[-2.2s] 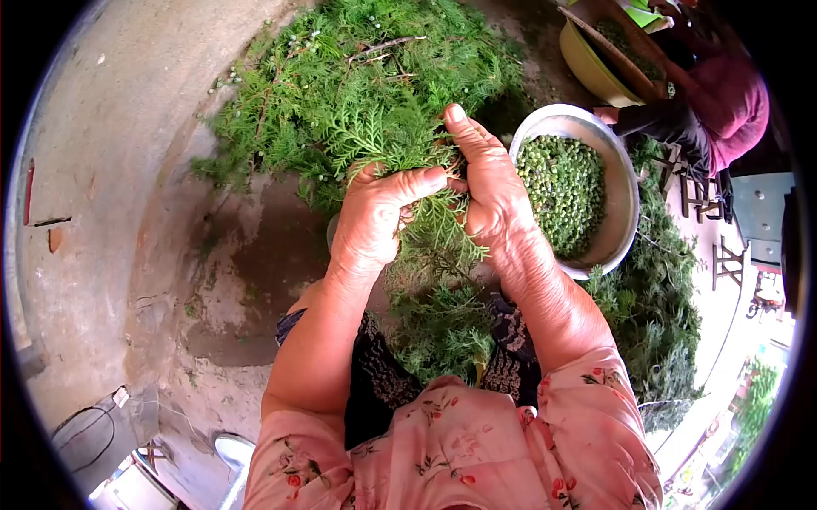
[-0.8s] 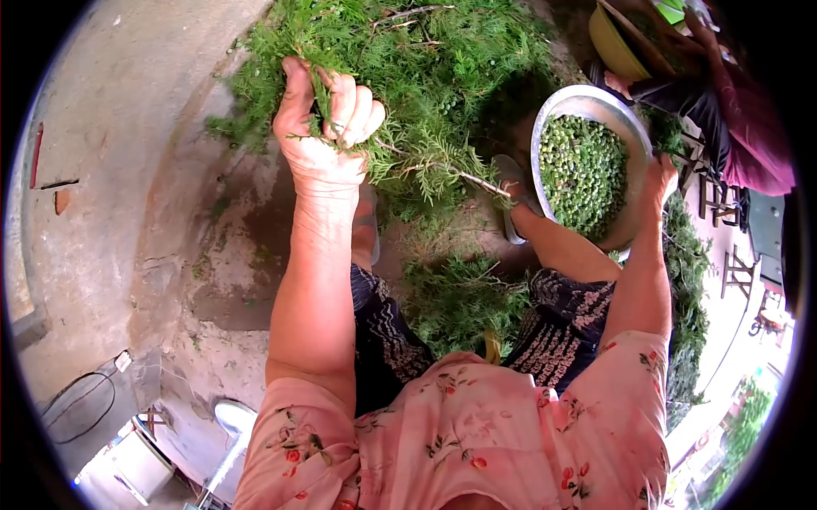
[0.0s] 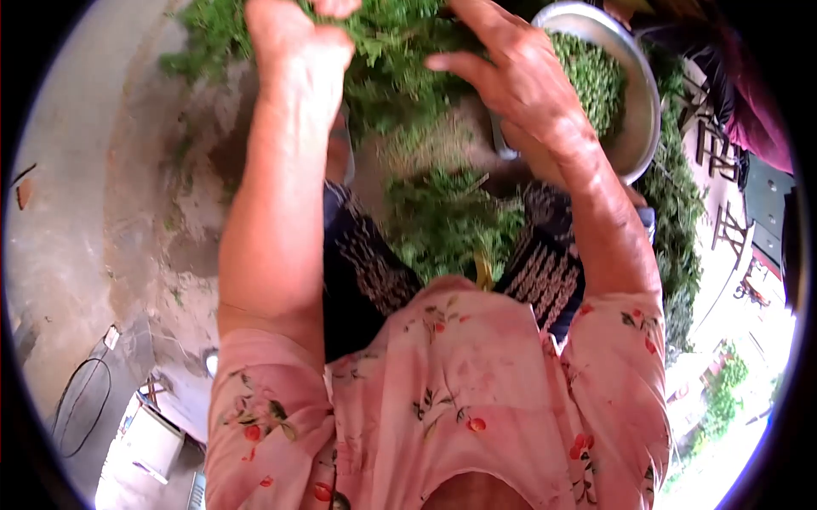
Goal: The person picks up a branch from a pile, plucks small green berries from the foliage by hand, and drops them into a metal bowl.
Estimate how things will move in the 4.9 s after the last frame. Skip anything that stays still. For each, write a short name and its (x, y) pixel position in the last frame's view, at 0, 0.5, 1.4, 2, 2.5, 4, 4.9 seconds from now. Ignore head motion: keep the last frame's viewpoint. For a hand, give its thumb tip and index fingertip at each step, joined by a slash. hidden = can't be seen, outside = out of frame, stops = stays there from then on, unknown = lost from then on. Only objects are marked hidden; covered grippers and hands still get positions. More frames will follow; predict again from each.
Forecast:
large leafy cypress branch: (377, 32) (355, 113) (367, 47) (336, 63) (368, 63) outside hidden
left hand: outside outside (185, 20)/(196, 11) (177, 26)/(188, 14) (198, 14)/outside outside (394, 105)/(383, 92)
right hand: (449, 42)/outside (456, 143)/(439, 138) (415, 91)/(433, 84) (397, 91)/(402, 90) (394, 125)/(397, 122) (468, 56)/(479, 42) (411, 136)/(404, 129)

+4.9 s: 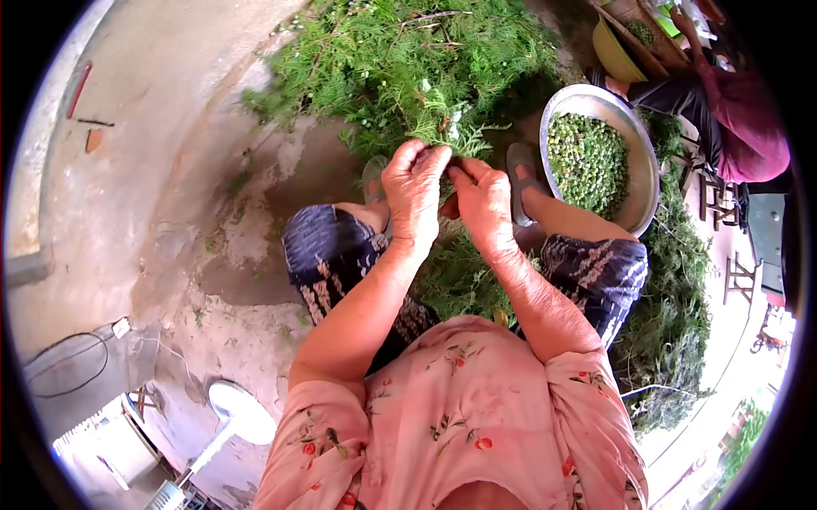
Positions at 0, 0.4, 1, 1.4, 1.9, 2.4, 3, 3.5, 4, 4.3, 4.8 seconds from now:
small cypress sprig with berries: (449, 138) (454, 205) (486, 288) (494, 303) (501, 289) (502, 271) (500, 279) (500, 283) (497, 284) (500, 284) (506, 283)
left hand: (444, 149)/(437, 143) (438, 227)/(443, 217) (483, 292)/(490, 295) (488, 300)/(483, 302) (496, 284)/(495, 286) (499, 278)/(499, 274) (496, 287)/(491, 291) (497, 288)/(500, 295) (494, 291)/(499, 296) (498, 290)/(502, 296) (502, 292)/(504, 299)
right hand: (452, 174)/(447, 171) (522, 234)/(518, 221) (482, 280)/(510, 246) (493, 280)/(505, 258) (513, 223)/(508, 247) (527, 229)/(497, 235) (520, 231)/(485, 241) (516, 233)/(480, 238) (505, 247)/(479, 242) (504, 247)/(483, 251) (519, 230)/(501, 249)

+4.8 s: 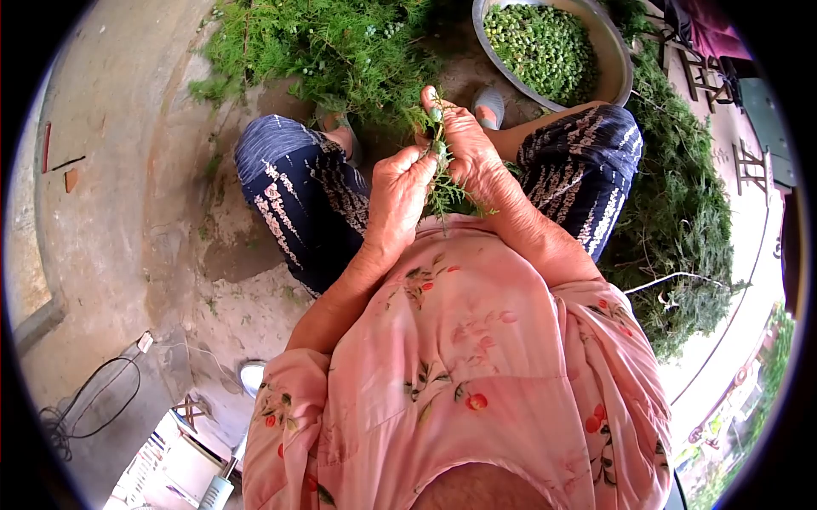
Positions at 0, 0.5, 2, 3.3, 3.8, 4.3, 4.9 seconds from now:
small cypress sprig with berries: (437, 147) (439, 150) (419, 146) (432, 151) (404, 137) (413, 134) (423, 131)
small tuft of cypress leaves: hidden hidden (447, 109) (487, 100) (505, 86) (629, 36) (638, 23)
left hand: (433, 156)/(440, 165) (434, 163)/(439, 177) (410, 162)/(416, 173) (420, 166)/(425, 178) (397, 154)/(407, 157) (412, 153)/(420, 154) (422, 150)/(429, 155)
right hand: (429, 87)/(421, 114) (430, 90)/(425, 107) (434, 126)/(425, 119) (479, 108)/(473, 103) (521, 65)/(504, 70) (615, 30)/(620, 31) (657, 26)/(640, 34)

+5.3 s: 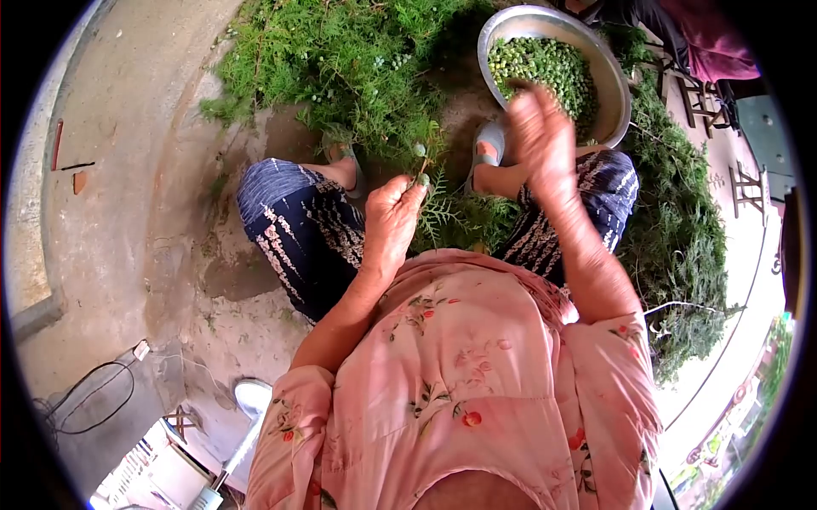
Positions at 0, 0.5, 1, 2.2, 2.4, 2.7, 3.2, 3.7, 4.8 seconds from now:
small cypress sprig with berries: (424, 170) (430, 177) (364, 167) (439, 197) hidden hidden hidden hidden hidden
left hand: (422, 187)/(423, 193) (424, 192)/(422, 192) (356, 171)/(373, 173) (455, 246)/(462, 204) (459, 247)/(463, 215) (447, 245)/(448, 234) (448, 127)/(449, 127) (395, 72)/(392, 62) (375, 75)/(370, 77)
right hand: (517, 99)/(515, 89) (465, 123)/(473, 130) (604, 64)/(596, 68) (636, 59)/(631, 63) (619, 61)/(617, 52) (568, 30)/(565, 32) (428, 96)/(433, 103) (371, 106)/(376, 102) (370, 102)/(378, 100)

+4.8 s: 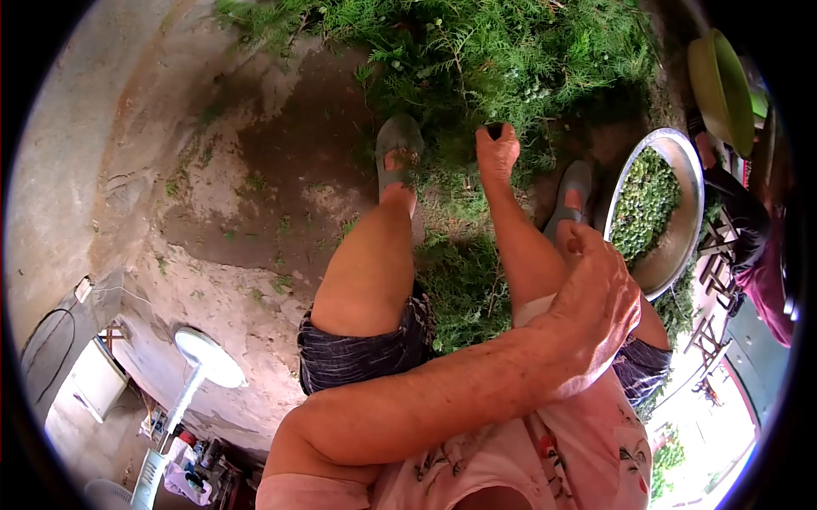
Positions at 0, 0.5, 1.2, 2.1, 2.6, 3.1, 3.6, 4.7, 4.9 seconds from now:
forked cypress branch with berries: (508, 102) (587, 67) (702, 179) (707, 189) (694, 177) (687, 208) (646, 202) (657, 153) (643, 154)
handful of green berries: hidden hidden hidden (743, 233) (735, 225) (729, 221) (725, 218) hidden hidden
left hand: (600, 293)/(591, 279) (631, 173)/(639, 154) (716, 216)/(718, 204) (728, 218)/(726, 204) (713, 228)/(715, 197) (726, 241)/(728, 228) (736, 186)/(721, 180) (737, 211)/(737, 187) (740, 204)/(741, 179)
right hand: (479, 130)/(489, 132) (559, 118)/(574, 119) (733, 200)/(737, 174) (773, 218)/(755, 194) (742, 213)/(733, 187) (756, 221)/(742, 209) (737, 219)/(730, 205) (687, 253)/(675, 230) (659, 239)/(653, 240)

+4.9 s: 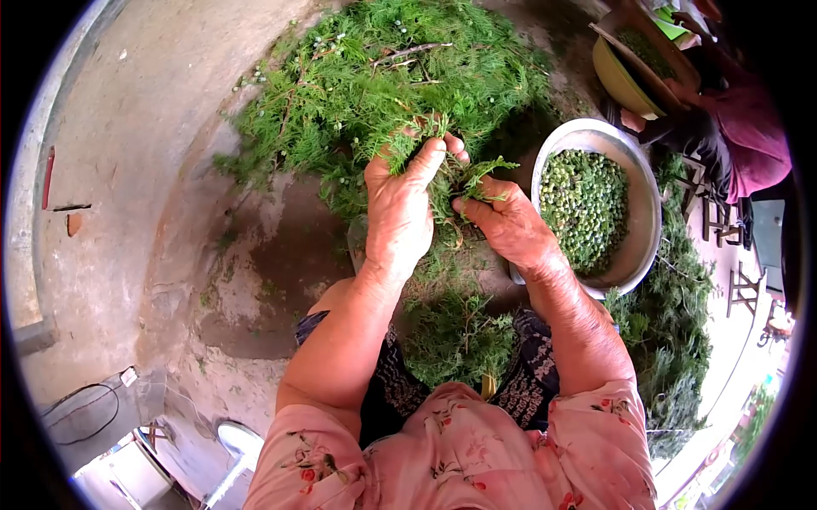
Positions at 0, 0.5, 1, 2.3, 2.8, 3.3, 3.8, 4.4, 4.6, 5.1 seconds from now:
forked cypress branch with berries: (428, 166) (418, 200) (405, 208) stops
handful of green berries: hidden hidden hidden hidden hidden hidden hidden (497, 185) (540, 170) (554, 184)
left hand: (439, 141)/(440, 126) (340, 114)/(343, 104) (325, 121)/(328, 111) (366, 171)/(374, 156) (402, 162)/(399, 157) (386, 174)/(400, 155) (364, 178)/(369, 168) (373, 166)/(385, 152) (359, 165)/(368, 150) (310, 146)/(321, 136)
right hand: (456, 207)/(471, 213) (469, 236)/(471, 226) (471, 257)/(470, 241) (469, 198)/(473, 187) (482, 175)/(486, 166) (485, 169)/(487, 158) (496, 185)/(500, 182) (486, 188)/(494, 186) (528, 174)/(535, 172) (543, 187)/(546, 182)

